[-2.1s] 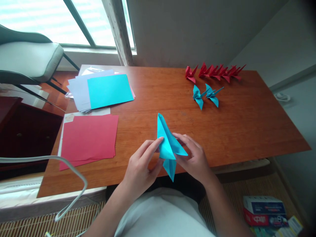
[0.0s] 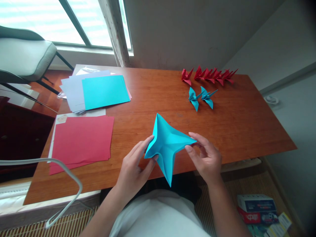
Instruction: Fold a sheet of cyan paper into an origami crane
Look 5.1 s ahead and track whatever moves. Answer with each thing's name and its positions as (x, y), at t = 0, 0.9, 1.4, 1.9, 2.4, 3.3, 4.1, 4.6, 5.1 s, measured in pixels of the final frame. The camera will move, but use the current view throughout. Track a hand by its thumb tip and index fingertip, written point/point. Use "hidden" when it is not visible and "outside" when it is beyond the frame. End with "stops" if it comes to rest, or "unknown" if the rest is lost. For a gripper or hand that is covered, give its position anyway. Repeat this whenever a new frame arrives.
partly folded cyan origami paper: (166, 144) (167, 148) (167, 148) (168, 150) (168, 150) (170, 151) (168, 151) (167, 151) (167, 155)
left hand: (155, 156)/(156, 138) (157, 158)/(159, 140) (157, 159)/(159, 140) (157, 160)/(159, 141) (158, 160)/(161, 142) (159, 162)/(162, 143) (157, 162)/(163, 143) (155, 161)/(160, 146) (155, 160)/(158, 156)
right hand: (187, 148)/(188, 136) (180, 155)/(179, 143) (180, 155)/(180, 144) (182, 156)/(181, 146) (184, 155)/(183, 148) (175, 159)/(174, 143) (175, 154)/(171, 145) (176, 154)/(173, 145) (174, 158)/(171, 149)

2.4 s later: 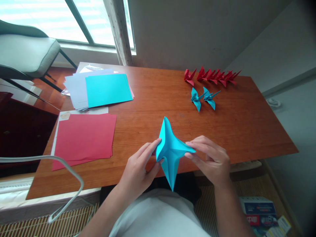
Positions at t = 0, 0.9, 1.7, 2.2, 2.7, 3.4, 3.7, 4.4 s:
partly folded cyan origami paper: (170, 149) (171, 151) (170, 150) (169, 151) (169, 154) (168, 150) (168, 154) (168, 158)
left hand: (159, 159)/(163, 141) (160, 161)/(164, 142) (158, 161)/(165, 143) (157, 160)/(162, 145) (157, 159)/(160, 155) (161, 160)/(162, 143) (158, 158)/(164, 149) (163, 159)/(167, 158)
right hand: (186, 155)/(186, 147) (176, 159)/(176, 143) (177, 154)/(173, 145) (178, 154)/(175, 145) (175, 158)/(172, 148) (175, 154)/(174, 145) (173, 157)/(171, 146) (169, 160)/(166, 156)

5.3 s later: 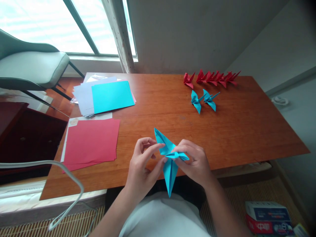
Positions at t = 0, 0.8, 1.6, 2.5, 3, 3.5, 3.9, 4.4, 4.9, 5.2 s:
partly folded cyan origami paper: (170, 157) (168, 158) (167, 149) (164, 135) (166, 134) stops
left hand: (164, 157)/(166, 148) (170, 161)/(174, 148) (164, 154)/(168, 139) (161, 142)/(162, 126) (163, 140)/(162, 124) stops
right hand: (172, 157)/(172, 157) (170, 156)/(170, 154) (174, 146)/(171, 137) (171, 146)/(172, 143) (174, 140)/(175, 139) (177, 138)/(176, 138) (178, 137)/(176, 137) stops

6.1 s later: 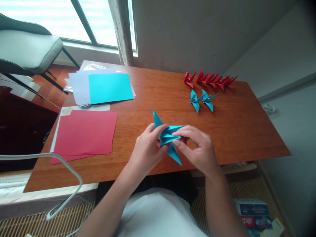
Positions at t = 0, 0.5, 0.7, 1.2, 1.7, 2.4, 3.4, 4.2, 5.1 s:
partly folded cyan origami paper: (167, 136) (172, 144) (166, 157) (167, 158) (167, 159) (167, 147) (168, 148) (170, 152) (171, 161)
left hand: (167, 142)/(169, 128) (174, 148)/(173, 135) (168, 156)/(173, 145) (165, 156)/(175, 151) (166, 157)/(175, 152) (170, 148)/(169, 137) (164, 164)/(163, 132) (159, 158)/(162, 146) (159, 162)/(167, 151)
right hand: (175, 141)/(173, 139) (191, 134)/(188, 129) (181, 141)/(176, 134) (176, 135)/(171, 137) (176, 134)/(173, 139) (174, 149)/(171, 137) (176, 146)/(177, 145) (176, 153)/(178, 150) (177, 157)/(177, 151)

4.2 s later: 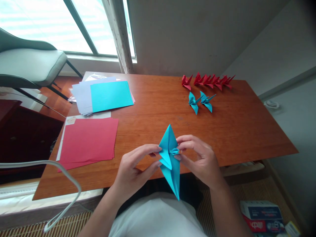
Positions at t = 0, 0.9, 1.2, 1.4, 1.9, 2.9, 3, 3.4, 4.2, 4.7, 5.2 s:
partly folded cyan origami paper: (170, 155) (170, 164) (171, 164) (171, 165) (172, 161) (166, 148) (167, 146) (169, 146) (173, 150) (170, 152) (169, 129)
left hand: (159, 162)/(162, 150) (159, 166)/(166, 155) (159, 165)/(167, 158) (161, 166)/(167, 157) (164, 167)/(167, 154) (165, 157)/(164, 144) (166, 157)/(160, 136) (166, 155)/(166, 153) (168, 156)/(167, 159) (172, 156)/(167, 161) (174, 135)/(171, 141)
right hand: (176, 156)/(177, 153) (177, 160)/(176, 154) (176, 159)/(175, 156) (176, 158)/(174, 157) (174, 156)/(175, 155) (169, 155)/(172, 152) (169, 153)/(174, 149) (168, 154)/(169, 149) (169, 157)/(172, 156) (169, 145)/(173, 151) (165, 118)/(166, 125)

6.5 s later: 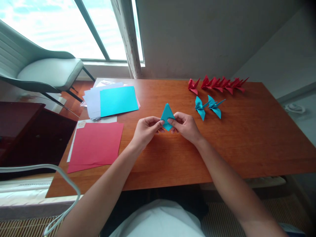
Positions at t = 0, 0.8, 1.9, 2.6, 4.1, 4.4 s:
partly folded cyan origami paper: (167, 118) (167, 117) (172, 121) (173, 123) (164, 115) (161, 123)
left hand: (167, 119)/(164, 124) (173, 128)/(169, 128) (175, 131)/(171, 131) (178, 131)/(172, 132) (165, 119)/(163, 119) (163, 117)/(161, 119)
right hand: (168, 120)/(171, 124) (166, 123)/(168, 124) (170, 117)/(172, 122) (176, 112)/(175, 120) (166, 121)/(167, 125) (162, 127)/(165, 130)

